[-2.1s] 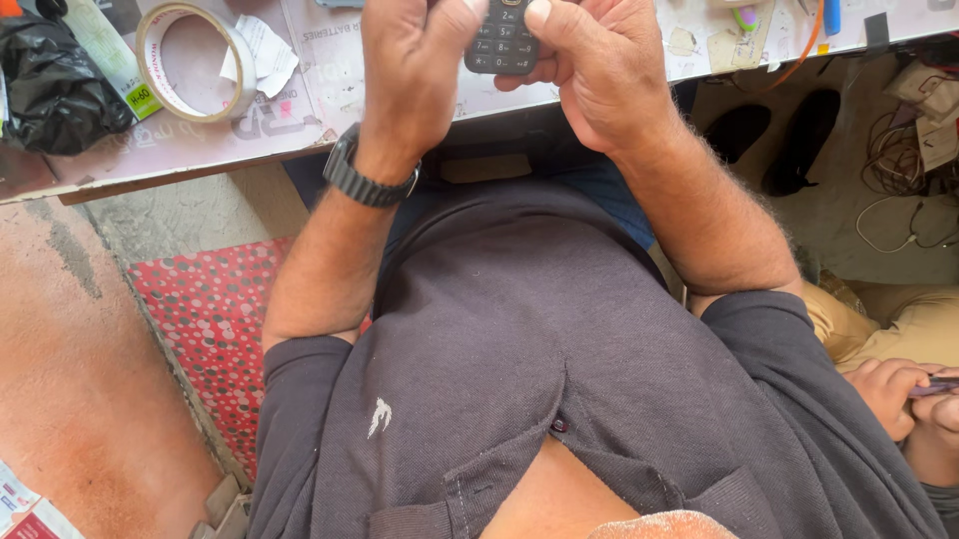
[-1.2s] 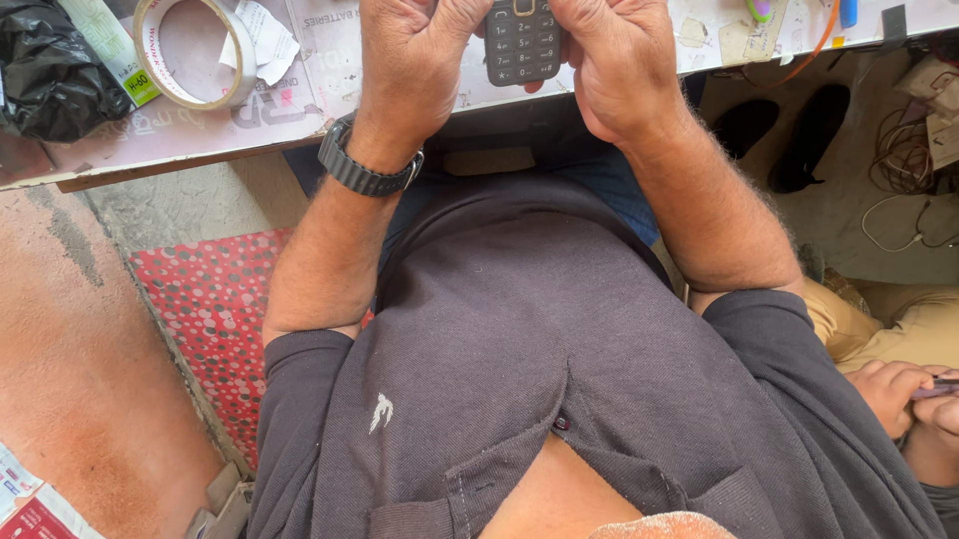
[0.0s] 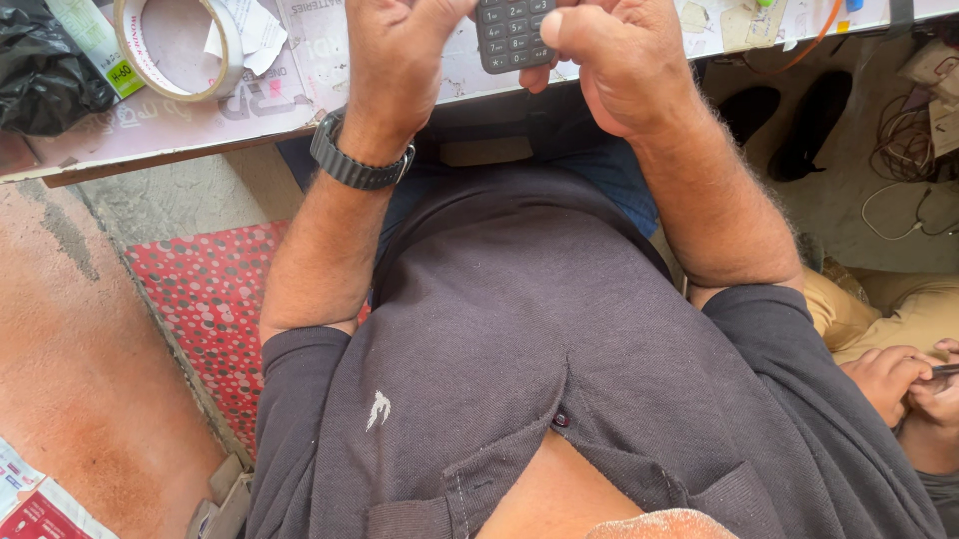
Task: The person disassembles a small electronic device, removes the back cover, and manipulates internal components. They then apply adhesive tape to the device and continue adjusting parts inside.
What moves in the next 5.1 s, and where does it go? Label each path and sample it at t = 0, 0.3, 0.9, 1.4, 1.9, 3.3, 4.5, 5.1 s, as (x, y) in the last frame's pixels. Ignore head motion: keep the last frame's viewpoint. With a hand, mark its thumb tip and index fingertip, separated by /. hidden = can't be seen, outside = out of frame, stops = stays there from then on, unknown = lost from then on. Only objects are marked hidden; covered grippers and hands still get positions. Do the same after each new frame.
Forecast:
black keypad mobile phone: (514, 27) (515, 28) (518, 30) (517, 31) (513, 35) outside (521, 35) (522, 39)
left hand: outside/(474, 13) outside (486, 11)/outside (480, 8)/outside outside/(461, 39) outside (465, 27)/outside (480, 26)/outside
right hand: (554, 29)/(532, 31) (550, 12)/(526, 13) (556, 14)/(537, 32) (557, 17)/(539, 32) (559, 30)/(537, 30) (541, 2)/outside (542, 44)/outside (575, 42)/(510, 18)

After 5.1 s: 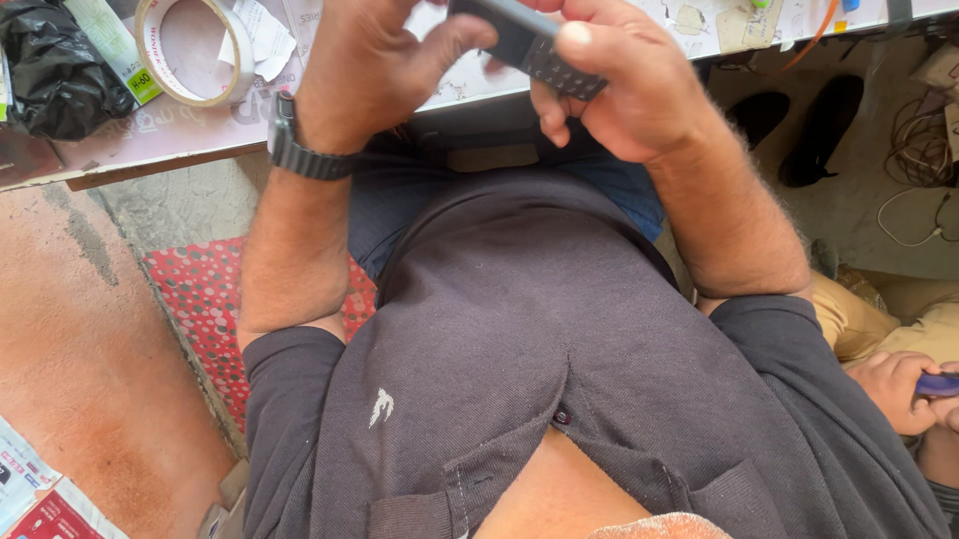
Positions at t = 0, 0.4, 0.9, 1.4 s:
black keypad mobile phone: (527, 43) (544, 21) (544, 108) (538, 139)
left hand: (486, 32)/(461, 5) (515, 31)/(493, 20) (499, 97)/(497, 63) (484, 117)/(489, 100)
right hand: (579, 45)/(515, 24) (568, 37)/(540, 2) (556, 123)/(509, 36) (552, 143)/(500, 87)

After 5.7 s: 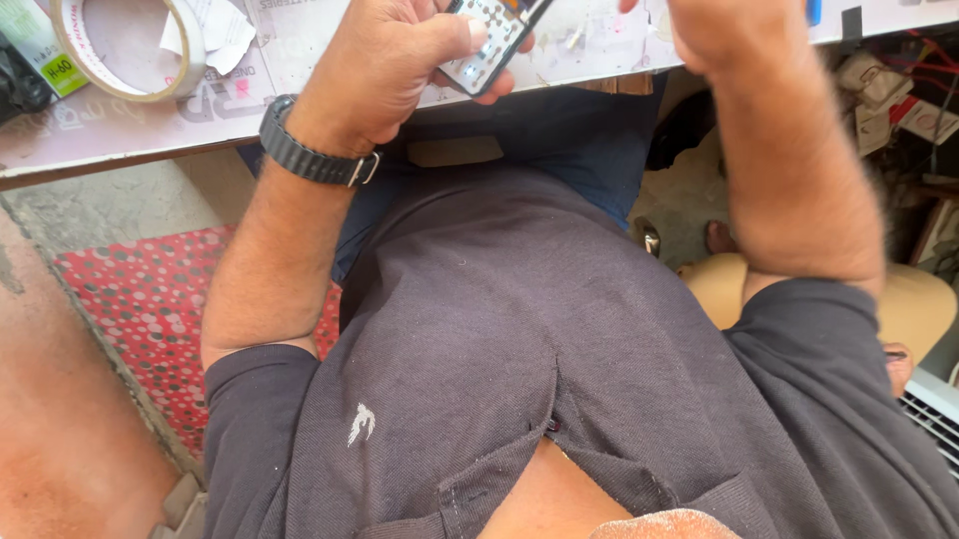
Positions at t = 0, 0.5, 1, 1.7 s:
black keypad mobile phone: (491, 36) (477, 17) (489, 23) (494, 35)
left hand: (479, 30)/(506, 28) outside (480, 7)/outside (489, 10)/outside

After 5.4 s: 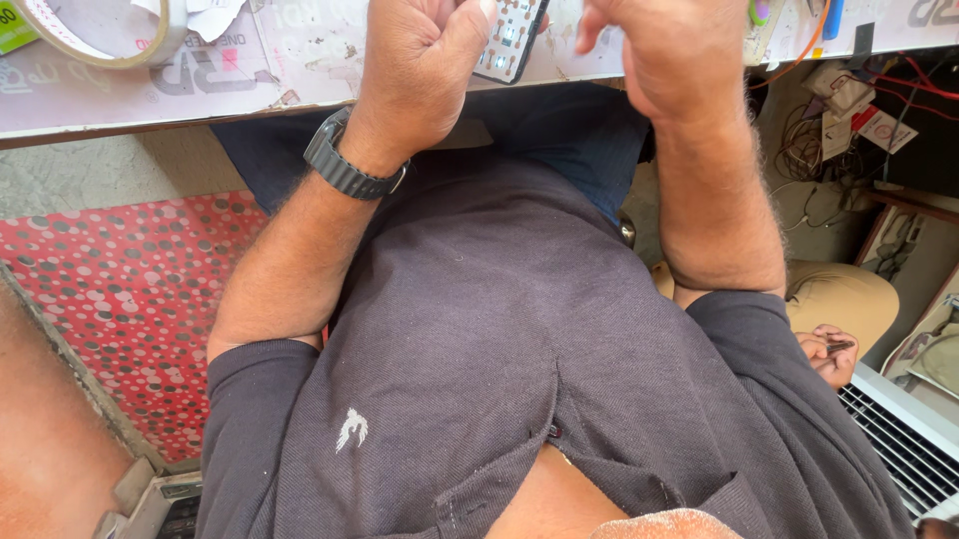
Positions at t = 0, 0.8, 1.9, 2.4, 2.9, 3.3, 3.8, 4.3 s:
black keypad mobile phone: (509, 33) (511, 32) (511, 19) (513, 18) (516, 14) (525, 16) stops
left hand: (482, 1)/(495, 38) outside/(498, 29) outside/(489, 24) outside outside outside/(503, 4) (520, 1)/(526, 1) outside
right hand: outside outside (551, 8)/outside outside outside outside outside outside

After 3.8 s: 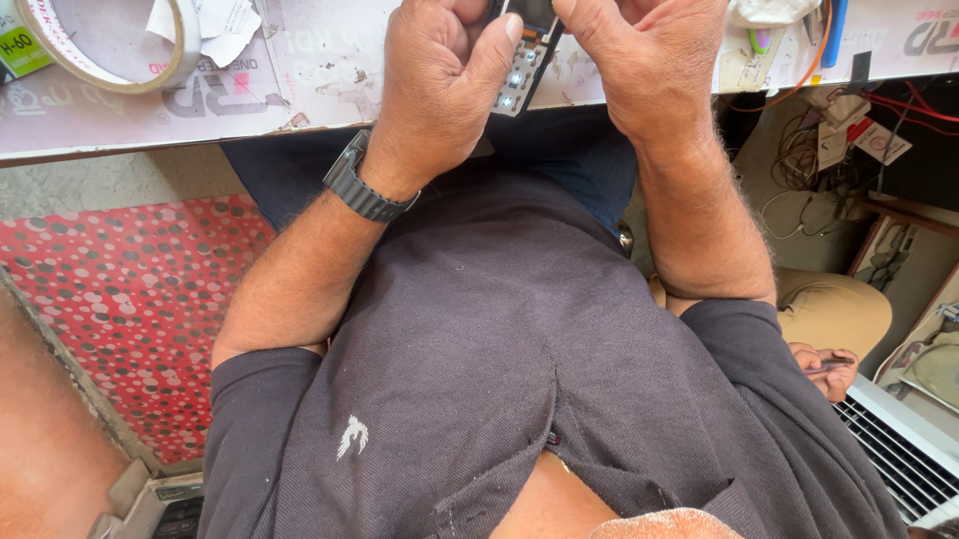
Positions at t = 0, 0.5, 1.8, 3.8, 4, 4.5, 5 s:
black keypad mobile phone: (524, 45) (523, 40) (515, 50) (501, 65) (493, 70) (466, 173) (456, 150)
left hand: (515, 24)/(521, 25) (508, 20)/outside (484, 39)/(482, 2) (467, 42)/(467, 53) (473, 41)/(478, 46) (425, 158)/(460, 157) (403, 99)/(438, 118)
right hand: outside outside (551, 66)/(550, 15) (544, 35)/(536, 36) (544, 20)/(544, 40) (526, 131)/(520, 132) (523, 120)/(512, 132)

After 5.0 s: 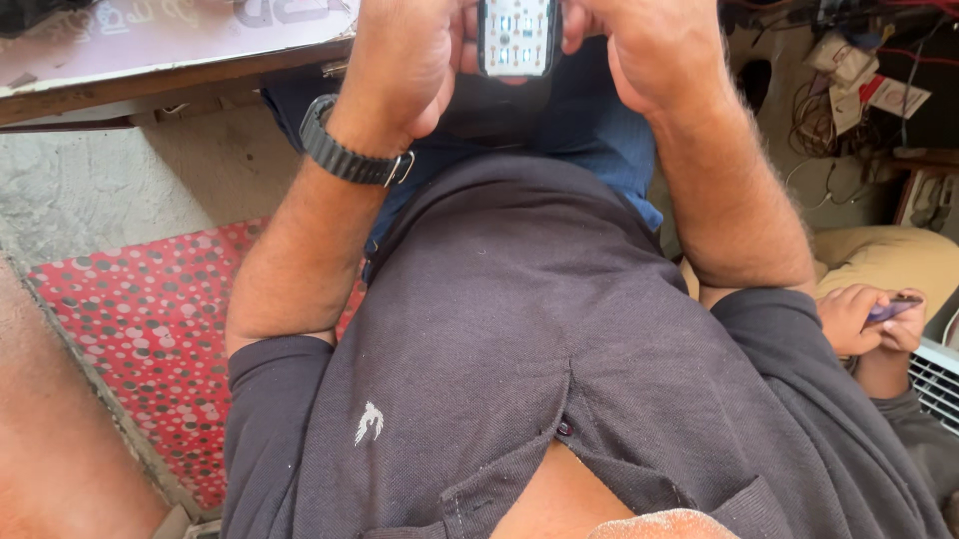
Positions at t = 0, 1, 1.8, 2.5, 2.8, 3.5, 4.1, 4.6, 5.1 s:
black keypad mobile phone: (517, 31) (509, 90) (507, 90) (511, 67) (512, 69) (514, 82) (517, 85) stops
left hand: outside (500, 73)/(477, 88) (497, 82)/(494, 97) (502, 61)/(500, 65) (501, 61)/(504, 78) (502, 69)/(485, 86) (508, 75)/(482, 91) (506, 66)/(505, 83) (503, 70)/(500, 88)
right hand: outside/(574, 3) (557, 51)/(566, 42) (535, 67)/(573, 52) (533, 65)/(580, 45) (533, 64)/(579, 36) (558, 30)/(573, 35) (576, 15)/(582, 44) (577, 14)/(587, 42) unknown

